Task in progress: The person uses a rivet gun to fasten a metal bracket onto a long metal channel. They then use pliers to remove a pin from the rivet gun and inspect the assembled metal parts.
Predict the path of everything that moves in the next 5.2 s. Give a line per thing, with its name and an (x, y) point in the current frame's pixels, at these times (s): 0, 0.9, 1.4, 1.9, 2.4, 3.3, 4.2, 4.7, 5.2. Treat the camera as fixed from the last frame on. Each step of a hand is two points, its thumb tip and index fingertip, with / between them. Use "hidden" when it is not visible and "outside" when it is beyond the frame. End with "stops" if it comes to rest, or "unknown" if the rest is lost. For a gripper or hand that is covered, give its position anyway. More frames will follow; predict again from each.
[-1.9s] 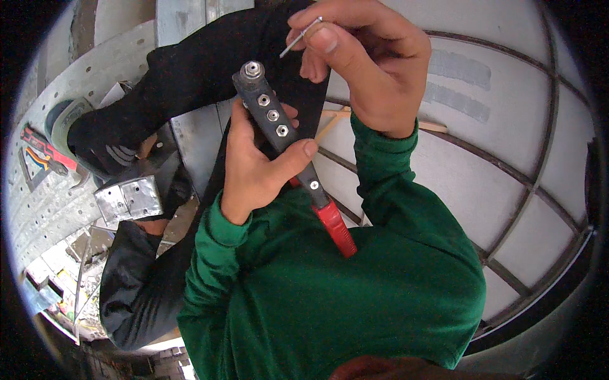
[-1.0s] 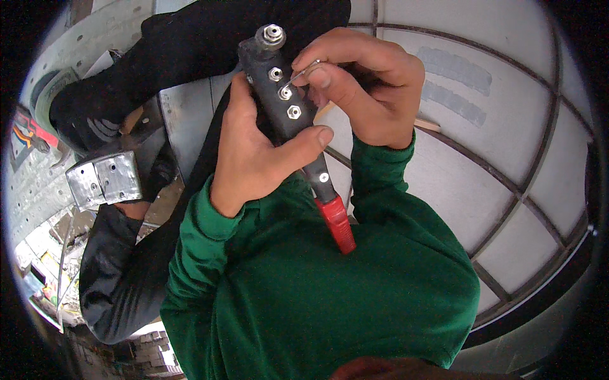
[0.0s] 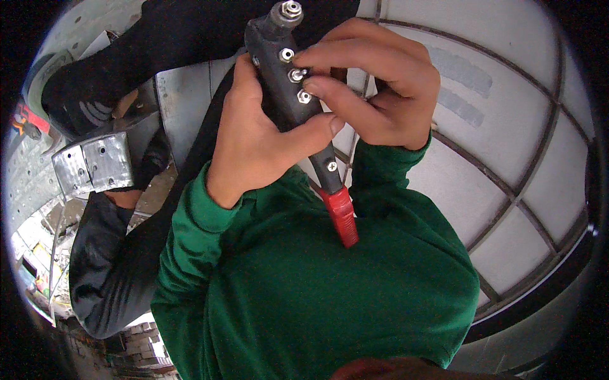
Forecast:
black rivet gun with red handles: (306, 112) (309, 103) (322, 91) (335, 94) outside (83, 354) (87, 366) hidden hidden
blue and orange pliers: (25, 126) (25, 126) (25, 126) (25, 126) (25, 126) (32, 108) hidden (93, 353) (137, 378)
thin silver rivet pin: (306, 73) (308, 64) (352, 55) (396, 5) hidden hidden hidden hidden hidden
left hand: (332, 121)/(292, 65) (331, 115)/(290, 56) (350, 108)/(292, 53) (380, 108)/(354, 39) outside/(59, 327) unknown
right hand: (315, 82)/(311, 63) (318, 63)/(319, 52) (382, 45)/(374, 36) outside (99, 6)/(104, 1) (34, 103)/(29, 115) unknown

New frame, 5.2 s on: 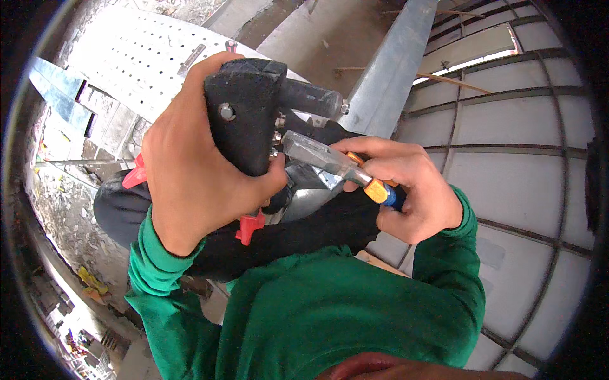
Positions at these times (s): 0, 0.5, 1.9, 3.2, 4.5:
black rivet gun with red handles: (247, 142) (256, 157) (231, 181) (227, 170) (228, 184)
blue and orange pliers: (364, 180) (353, 184) (307, 238) (341, 203) (313, 204)
left hand: (263, 148)/(241, 58) (257, 175)/(239, 91) (246, 187)/(213, 121) (240, 178)/(232, 95) (230, 190)/(224, 124)
right hand: (386, 205)/(360, 182) (377, 209)/(367, 191) (324, 274)/(283, 222) (394, 241)/(339, 198) (365, 228)/(306, 186)

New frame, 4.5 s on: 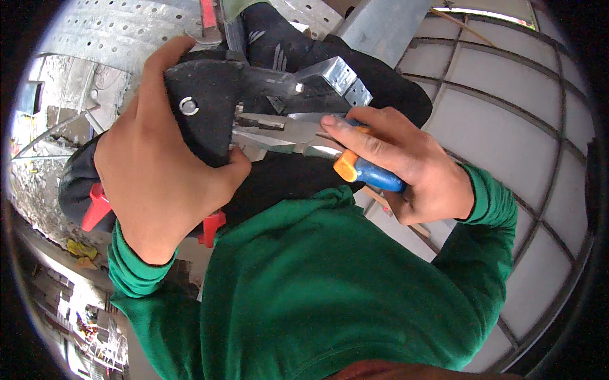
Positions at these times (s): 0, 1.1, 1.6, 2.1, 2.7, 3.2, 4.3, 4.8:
black rivet gun with red handles: (209, 133) (183, 118) (187, 110) (195, 106) (212, 110) (259, 125) (189, 181) (192, 179)
blue and orange pliers: (331, 147) (349, 156) (340, 148) (338, 132) (330, 126) (302, 159) (285, 150) (269, 168)
left hand: (213, 139)/(197, 34) (231, 122)/outside (226, 113)/outside (218, 111)/outside (215, 124)/(207, 34) (249, 154)/(216, 83) (197, 187)/(169, 140) (199, 189)/(174, 137)
right hand: (393, 182)/(331, 128) (427, 194)/(351, 146) (421, 194)/(350, 137) (432, 185)/(344, 124) (419, 178)/(340, 118) (374, 193)/(311, 153) (345, 179)/(282, 165) (333, 181)/(276, 176)

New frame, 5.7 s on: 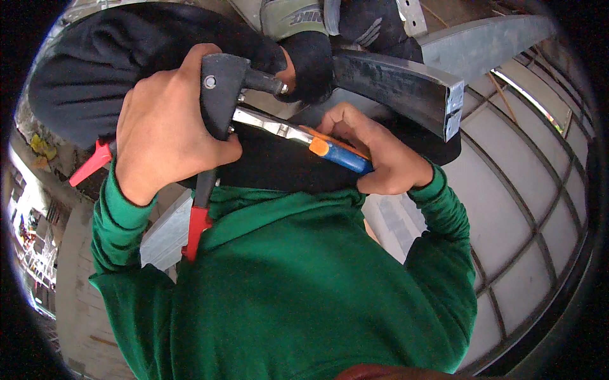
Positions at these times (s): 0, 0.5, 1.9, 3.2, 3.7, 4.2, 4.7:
black rivet gun with red handles: (218, 122) (203, 129) (183, 114) (236, 132) (229, 110) (231, 118) (232, 121)
blue and orange pliers: (304, 138) (283, 148) (268, 139) (287, 140) (287, 152) (306, 161) (306, 162)
left hand: (213, 131)/(218, 54) (206, 132)/(210, 52) (195, 125)/(182, 53) (240, 131)/(242, 73) (246, 121)/(244, 43) (242, 131)/(245, 50) (243, 132)/(247, 49)
right hand: (357, 180)/(316, 131) (324, 181)/(293, 124) (308, 168)/(282, 110) (312, 176)/(326, 159) (334, 190)/(328, 172) (346, 202)/(328, 169) (345, 202)/(331, 167)

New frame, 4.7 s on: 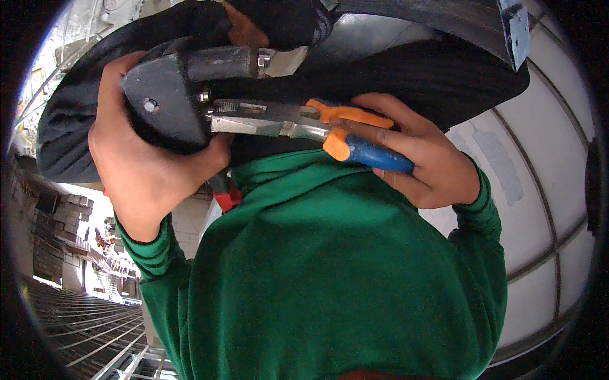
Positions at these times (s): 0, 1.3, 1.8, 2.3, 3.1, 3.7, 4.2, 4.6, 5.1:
black rivet gun with red handles: (179, 125) (201, 133) (212, 130) (217, 125) (250, 142) (261, 155) (274, 175) (274, 184) (271, 181)
blue and orange pliers: (314, 125) (316, 123) (317, 122) (338, 110) (346, 136) (349, 147) (367, 169) (346, 163) (338, 164)
left hand: (205, 126)/(152, 47) (227, 133)/(171, 77) (237, 129)/(180, 78) (246, 122)/(196, 77) (218, 105)/(208, 80) (235, 120)/(219, 91) (241, 144)/(231, 117) (263, 154)/(234, 133) (251, 149)/(234, 135)
right hand: (380, 168)/(348, 127) (386, 141)/(338, 85) (367, 136)/(340, 89) (396, 145)/(351, 94) (411, 165)/(374, 140) (413, 168)/(376, 146) (414, 192)/(389, 164) (389, 186)/(361, 141) (379, 191)/(359, 139)

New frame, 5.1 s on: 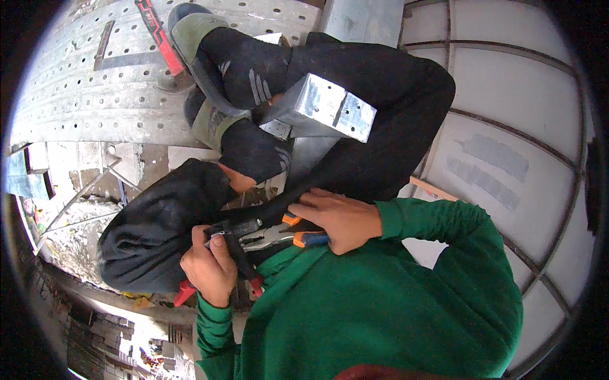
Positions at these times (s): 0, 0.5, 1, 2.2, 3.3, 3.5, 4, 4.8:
black rivet gun with red handles: (236, 249) (228, 243) (233, 252) (227, 253) (231, 243) (230, 239) (229, 237) (227, 234)
left hand: (215, 231)/(210, 229) (203, 226)/(205, 228) (205, 234)/(208, 231) (197, 242)/(199, 230) (198, 228)/(205, 221) (198, 222)/(206, 220) (196, 223)/(204, 217) (194, 221)/(202, 213)
right hand: (331, 239)/(293, 209) (323, 234)/(290, 202) (335, 229)/(289, 209) (327, 231)/(283, 214) (322, 226)/(278, 215) (317, 228)/(279, 219) (314, 226)/(279, 213) (313, 228)/(283, 217)

